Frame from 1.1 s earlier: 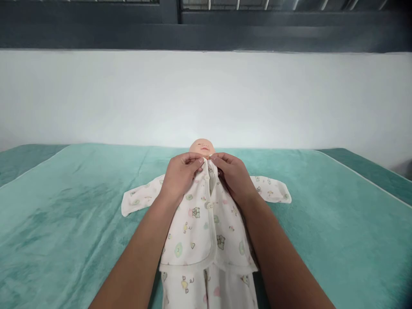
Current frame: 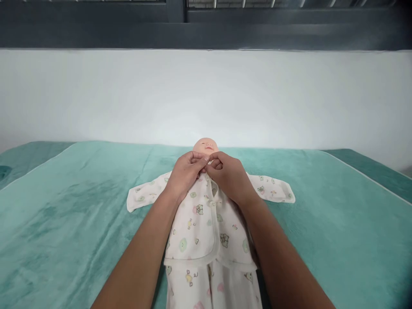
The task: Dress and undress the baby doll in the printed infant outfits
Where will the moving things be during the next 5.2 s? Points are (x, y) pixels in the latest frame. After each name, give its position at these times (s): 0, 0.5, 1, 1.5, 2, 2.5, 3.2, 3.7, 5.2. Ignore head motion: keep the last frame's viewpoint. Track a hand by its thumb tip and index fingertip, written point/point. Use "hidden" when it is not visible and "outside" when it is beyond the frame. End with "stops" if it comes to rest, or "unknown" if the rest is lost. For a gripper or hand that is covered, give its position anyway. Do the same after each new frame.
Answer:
left hand: (211, 158)/(208, 160) (209, 165)/(208, 158) (204, 162)/(210, 161) (205, 164)/(208, 164) (209, 161)/(208, 167) (203, 166)/(205, 160) (206, 178)/(206, 182) (210, 175)/(208, 182) (207, 174)/(204, 186)
right hand: (209, 165)/(207, 165) (211, 162)/(211, 165) (214, 167)/(213, 166) (214, 167)/(212, 166) (213, 165)/(212, 166) (215, 167)/(217, 176) (218, 175)/(218, 183) (219, 177)/(216, 179) (214, 180)/(213, 178)

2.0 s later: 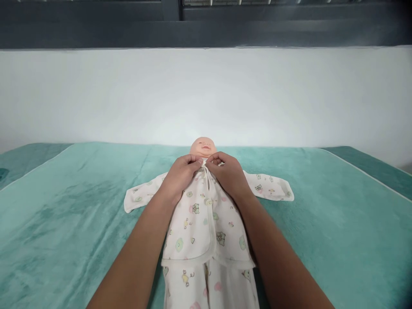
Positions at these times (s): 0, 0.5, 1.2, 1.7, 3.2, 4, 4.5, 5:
left hand: (206, 160)/(206, 167) (200, 165)/(202, 159) (203, 177)/(203, 181) (207, 174)/(205, 181) (204, 173)/(201, 185) (202, 175)/(204, 169) (206, 177)/(209, 176) (208, 177)/(213, 176)
right hand: (210, 164)/(209, 165) (212, 166)/(215, 175) (215, 174)/(215, 182) (216, 176)/(213, 178) (211, 179)/(210, 177) (211, 179)/(212, 176) (210, 176)/(212, 176) (211, 175)/(212, 175)

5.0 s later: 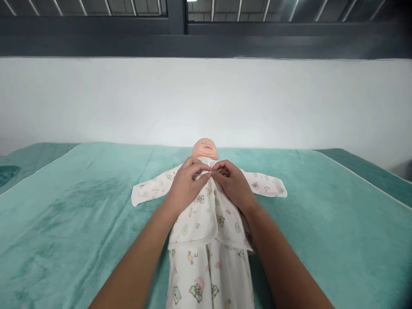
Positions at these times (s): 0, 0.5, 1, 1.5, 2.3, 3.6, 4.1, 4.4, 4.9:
left hand: (210, 173)/(214, 172) (209, 174)/(213, 172) (204, 168)/(205, 172) (207, 190)/(208, 192) (206, 187)/(204, 192) (214, 191)/(212, 194) (216, 192)/(210, 193) (216, 195)/(211, 194) (211, 195)/(207, 193)
right hand: (213, 171)/(213, 172) (212, 171)/(214, 172) (214, 175)/(214, 172) (211, 201)/(231, 208) (214, 193)/(226, 206) (214, 188)/(223, 204) (218, 187)/(225, 208) (217, 198)/(219, 198) (215, 203)/(218, 195)

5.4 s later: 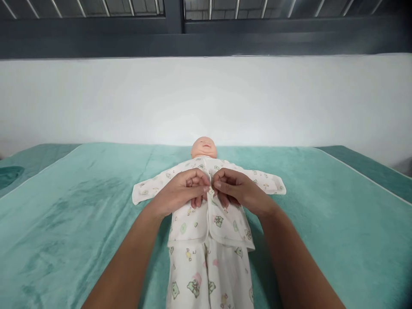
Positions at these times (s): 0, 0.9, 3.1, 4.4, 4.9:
left hand: (210, 189)/(208, 189) (207, 253)/(215, 248) outside unknown
right hand: (216, 183)/(216, 191) (226, 241)/(226, 249) outside/(290, 298) (281, 205)/(284, 189) (281, 205)/(282, 190)

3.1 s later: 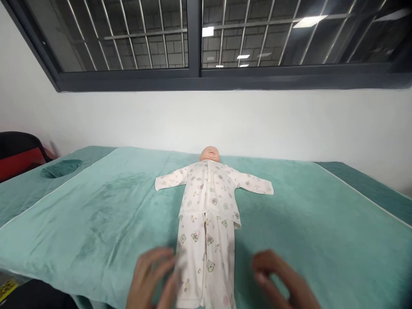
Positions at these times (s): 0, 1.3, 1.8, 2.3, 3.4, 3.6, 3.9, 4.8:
white infant outfit with teal print: hidden outside outside outside (310, 214) stops
right hand: (259, 250)/(257, 246) (267, 201)/(274, 191) (268, 201)/(272, 192) (249, 206)/(253, 182) (236, 176)/(238, 177) (207, 164)/(212, 168) (214, 160)/(217, 166) (217, 170)/(221, 176)

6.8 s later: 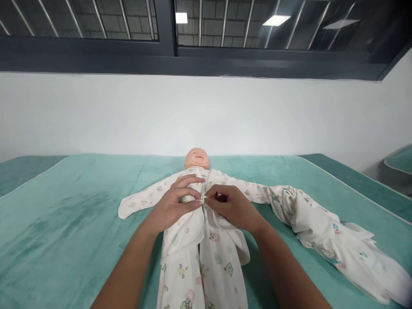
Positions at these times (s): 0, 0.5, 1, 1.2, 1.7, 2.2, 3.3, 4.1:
printed baby shirt: (202, 209) (200, 206) (200, 206) (200, 206) (194, 200) (193, 205) (205, 205) (227, 206)
left hand: (202, 202)/(201, 206) (156, 185)/(158, 186) unknown
right hand: (208, 200)/(208, 206) (234, 192)/(236, 199) (289, 212)/(292, 215) (292, 211)/(295, 204) (165, 185)/(164, 185) (169, 188)/(166, 181) (246, 186)/(238, 178) (254, 182)/(248, 180)

